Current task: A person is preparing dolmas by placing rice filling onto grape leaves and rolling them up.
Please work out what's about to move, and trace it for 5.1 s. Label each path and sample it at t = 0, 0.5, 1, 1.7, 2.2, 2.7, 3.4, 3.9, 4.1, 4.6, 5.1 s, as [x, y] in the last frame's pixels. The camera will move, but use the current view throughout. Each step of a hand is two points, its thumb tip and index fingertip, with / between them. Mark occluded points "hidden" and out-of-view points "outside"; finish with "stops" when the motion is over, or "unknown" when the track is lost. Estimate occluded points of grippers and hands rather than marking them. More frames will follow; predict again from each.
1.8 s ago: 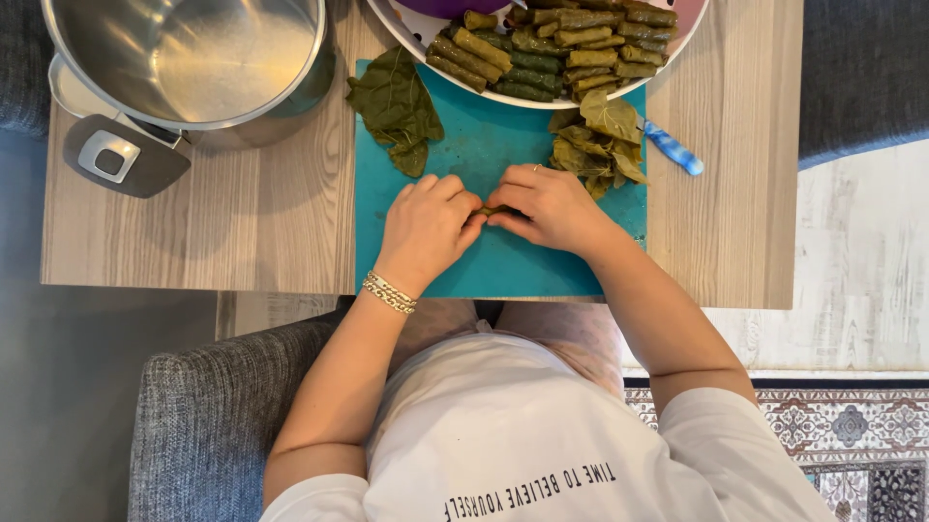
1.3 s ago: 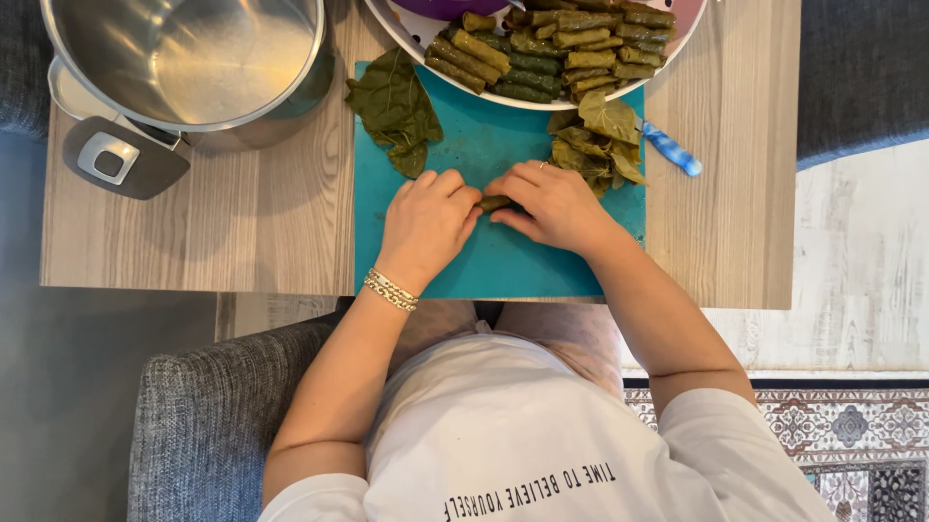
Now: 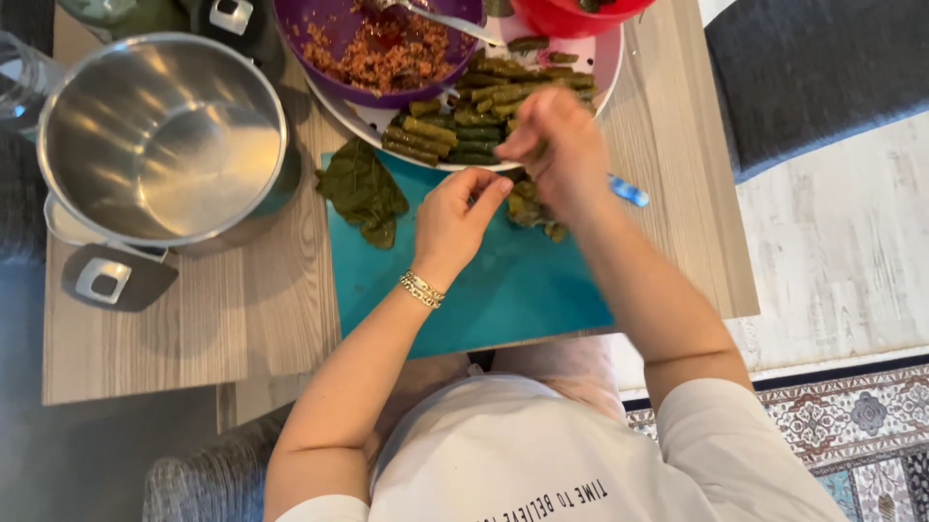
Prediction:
large grape leaf: [549, 169] [549, 169] [549, 169] [549, 169] [566, 180] [562, 184] [573, 198] [646, 168] [684, 155] [555, 212] [513, 292]
small grape leaf: hidden hidden hidden hidden hidden hidden hidden [548, 178] [540, 204] stops
left hand: [507, 188]/[500, 186] [524, 247]/[516, 228] [523, 250]/[515, 228] [521, 244]/[509, 229] [529, 225]/[527, 207] [570, 200]/[548, 193] [551, 195]/[543, 192] [519, 186]/[516, 193] [525, 182]/[507, 161] [536, 232]/[534, 212] [499, 291]/[507, 267]

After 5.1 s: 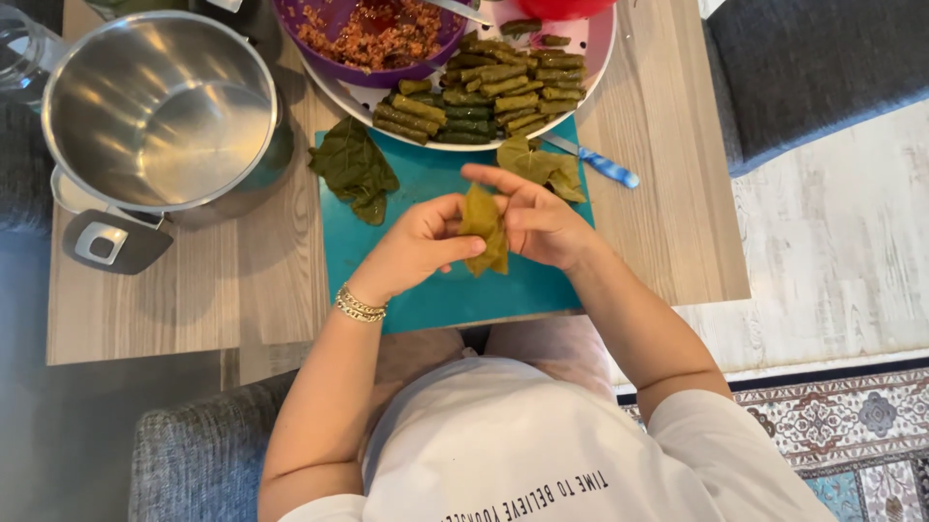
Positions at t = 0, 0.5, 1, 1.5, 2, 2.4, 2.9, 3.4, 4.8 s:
large grape leaf: [485, 229] [455, 238] [455, 247] [467, 282] [401, 248] [403, 252] [399, 242] stops
small grape leaf: [534, 162] [534, 162] [534, 162] [534, 162] [534, 162] [534, 162] [517, 164] [541, 155] [511, 226]
left hand: [482, 242]/[491, 219] [420, 238]/[429, 242] [408, 239]/[415, 237] [442, 276]/[457, 252] [386, 276]/[399, 264] [378, 299]/[383, 279] [445, 245]/[443, 219] [548, 160]/[534, 130] [492, 241]/[494, 229]
right hand: [517, 207]/[469, 170] [481, 228]/[471, 176] [479, 232]/[464, 177] [480, 267]/[445, 238] [454, 251]/[433, 246] [471, 281]/[451, 273] [535, 189]/[531, 158] [560, 132]/[553, 143] [534, 240]/[517, 222]

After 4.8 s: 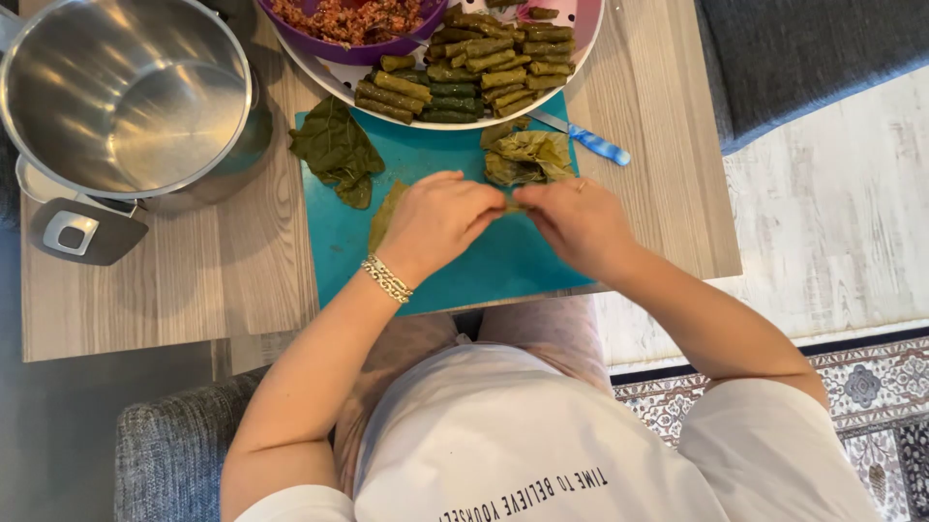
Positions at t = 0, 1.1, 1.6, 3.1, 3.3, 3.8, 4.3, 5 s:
large grape leaf: [388, 218] [388, 218] [388, 218] [388, 218] [388, 218] [407, 214] [411, 221] [415, 216]
small grape leaf: [512, 204] [503, 229] stops
small metal teaspoon: hidden hidden outside [430, 116] [447, 195] [445, 214] [452, 199] [459, 182]
left hand: [493, 220]/[496, 207] [419, 151]/[401, 122] [381, 85]/[362, 59] [329, 103]/[328, 68] [371, 188]/[380, 154] [409, 245]/[414, 223] [416, 246]/[407, 232] [419, 245]/[411, 221]
right hand: [537, 218]/[519, 199] [463, 39]/[463, 20] [416, 17]/outside [462, 110]/[455, 112] [474, 189]/[467, 188] [465, 214]/[458, 208] [478, 201]/[472, 196] [488, 186]/[484, 182]

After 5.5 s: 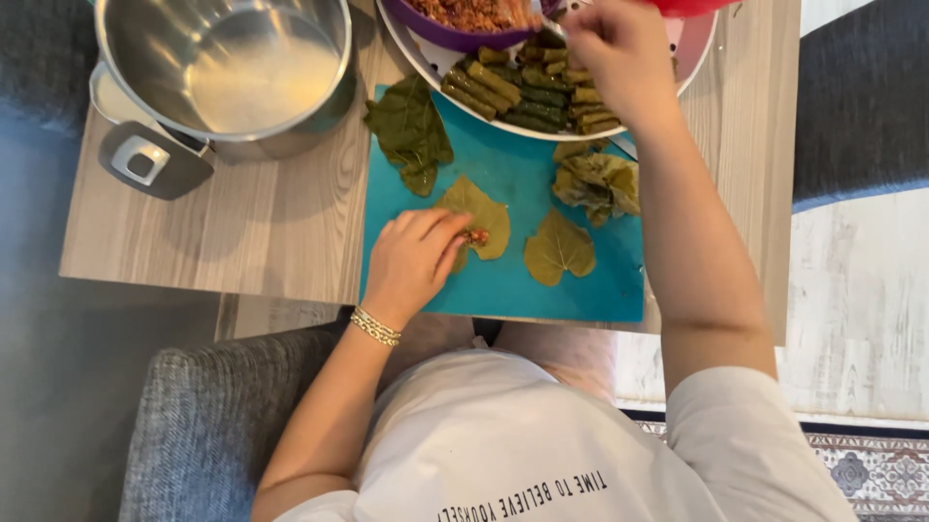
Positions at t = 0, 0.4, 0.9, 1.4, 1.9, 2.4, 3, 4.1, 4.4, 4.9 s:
small grape leaf: [559, 248] [559, 248] [559, 248] [559, 248] [559, 248] [559, 248] [559, 248] [578, 251] stops
small metal teaspoon: [543, 20] [521, 21] [498, 22] [500, 3] [520, 7] [510, 15] [580, 128] [607, 242] [622, 225] hidden
left hand: [461, 241]/[467, 219] [459, 241]/[477, 224] [477, 243]/[470, 228] [475, 242]/[470, 216] [474, 243]/[468, 218] [473, 244]/[469, 219] [478, 240]/[475, 213] [566, 275]/[572, 256] [565, 271]/[567, 251] [561, 274]/[560, 251]

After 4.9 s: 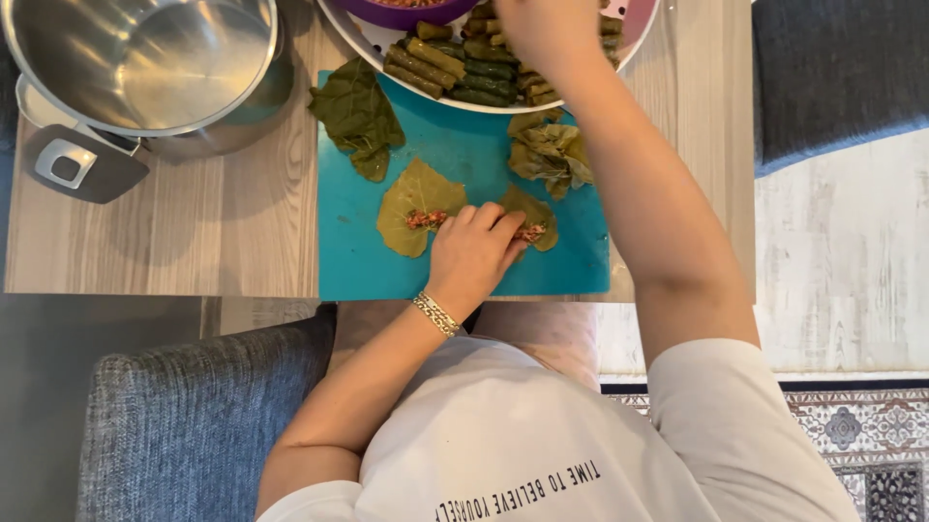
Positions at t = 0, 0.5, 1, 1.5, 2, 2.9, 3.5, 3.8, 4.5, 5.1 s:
left hand: [523, 247]/[520, 223] [507, 261]/[502, 226] [423, 230]/[418, 208] [420, 235]/[415, 218] [414, 250]/[394, 236] [363, 253]/[367, 235] [403, 235]/[400, 221] [418, 235]/[416, 222] [423, 238]/[417, 219] [407, 254]/[418, 242]

